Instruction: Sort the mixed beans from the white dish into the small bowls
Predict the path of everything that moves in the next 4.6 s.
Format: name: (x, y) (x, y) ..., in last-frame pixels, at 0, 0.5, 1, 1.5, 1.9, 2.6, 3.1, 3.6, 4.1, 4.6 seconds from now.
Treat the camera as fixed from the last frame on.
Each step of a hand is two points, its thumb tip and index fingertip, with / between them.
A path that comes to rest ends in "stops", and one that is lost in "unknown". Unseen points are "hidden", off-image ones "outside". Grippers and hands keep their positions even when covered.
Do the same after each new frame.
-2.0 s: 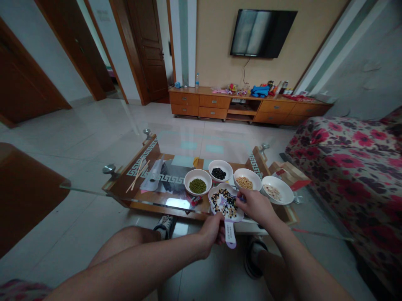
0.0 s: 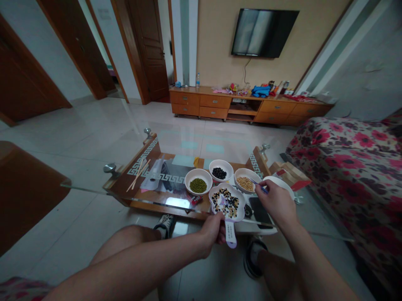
purple metal tweezers: (256, 184) (240, 207) (241, 212) stops
right hand: (257, 185)/(259, 188) (243, 209)/(244, 211) (246, 213)/(247, 215) (245, 214)/(246, 216) (245, 214)/(245, 216) (245, 214)/(245, 216) stops

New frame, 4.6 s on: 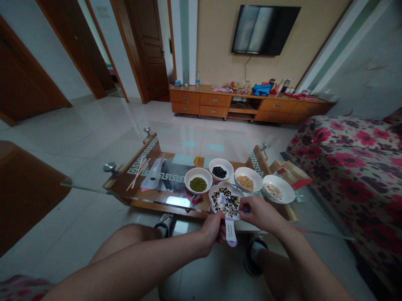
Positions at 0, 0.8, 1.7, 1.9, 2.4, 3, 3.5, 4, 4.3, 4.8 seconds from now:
purple metal tweezers: (238, 211) (235, 199) (231, 200) (233, 206) (233, 211) stops
left hand: (225, 213)/(229, 226) (223, 216)/(229, 226) (224, 215)/(229, 226) (220, 215)/(228, 226) (214, 209)/(228, 223) stops
right hand: (242, 213)/(242, 215) (237, 202)/(238, 205) (232, 201)/(232, 203) (236, 208)/(236, 209) (235, 214)/(236, 216) (234, 214)/(235, 216) (234, 214)/(234, 215) (237, 214)/(237, 216) (235, 214)/(235, 216) (239, 213)/(239, 215)

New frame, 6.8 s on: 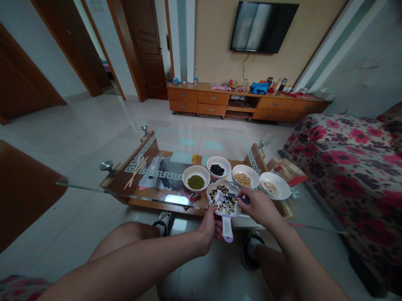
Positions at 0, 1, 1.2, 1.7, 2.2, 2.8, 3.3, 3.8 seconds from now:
purple metal tweezers: (236, 196) (233, 202) (232, 202) (232, 202) (230, 199) (211, 185) (232, 190) (235, 199)
right hand: (238, 198)/(239, 200) (236, 205)/(237, 206) (235, 205)/(236, 206) (235, 205)/(235, 207) (231, 201)/(232, 204) (213, 187)/(212, 188) (233, 191)/(233, 192) (237, 200)/(239, 202)

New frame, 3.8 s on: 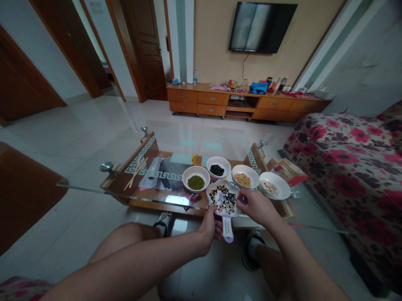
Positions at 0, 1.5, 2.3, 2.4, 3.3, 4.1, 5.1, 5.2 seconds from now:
purple metal tweezers: (236, 199) (231, 181) (234, 183) (235, 189) (235, 191) (234, 192) (232, 183) (231, 179)
right hand: (237, 200)/(239, 202) (232, 183)/(232, 184) (237, 184)/(237, 185) (237, 191)/(238, 192) (238, 194)/(238, 195) (237, 193)/(238, 195) (234, 184)/(235, 186) (233, 181)/(234, 182)

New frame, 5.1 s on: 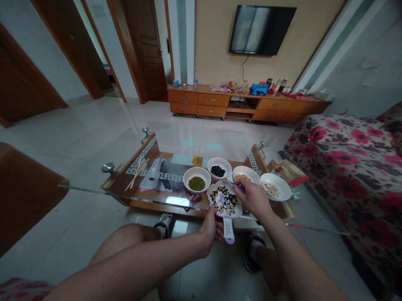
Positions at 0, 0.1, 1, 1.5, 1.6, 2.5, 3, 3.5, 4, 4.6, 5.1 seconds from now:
purple metal tweezers: (232, 184) (231, 180) (230, 194) (226, 197) (226, 197) (224, 196) (225, 196) (225, 196) (254, 180) (235, 190) (234, 193)
right hand: (235, 186)/(235, 187) (234, 182)/(234, 183) (230, 195)/(231, 195) (228, 198)/(229, 199) (227, 198)/(228, 199) (226, 198)/(226, 198) (226, 198)/(227, 198) (226, 197)/(226, 198) (255, 182)/(257, 183) (238, 191)/(239, 192) (238, 195)/(239, 196)

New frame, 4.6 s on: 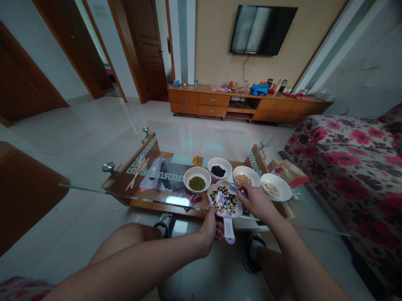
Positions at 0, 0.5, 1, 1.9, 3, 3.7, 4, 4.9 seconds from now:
purple metal tweezers: (236, 190) (235, 193) (235, 193) (231, 194) (255, 182) (252, 182) (251, 179) (238, 198)
right hand: (238, 191)/(239, 192) (238, 195)/(239, 197) (237, 196)/(239, 196) (233, 197)/(234, 198) (257, 183)/(259, 186) (252, 182)/(252, 184) (252, 179)/(251, 180) (239, 199)/(240, 200)

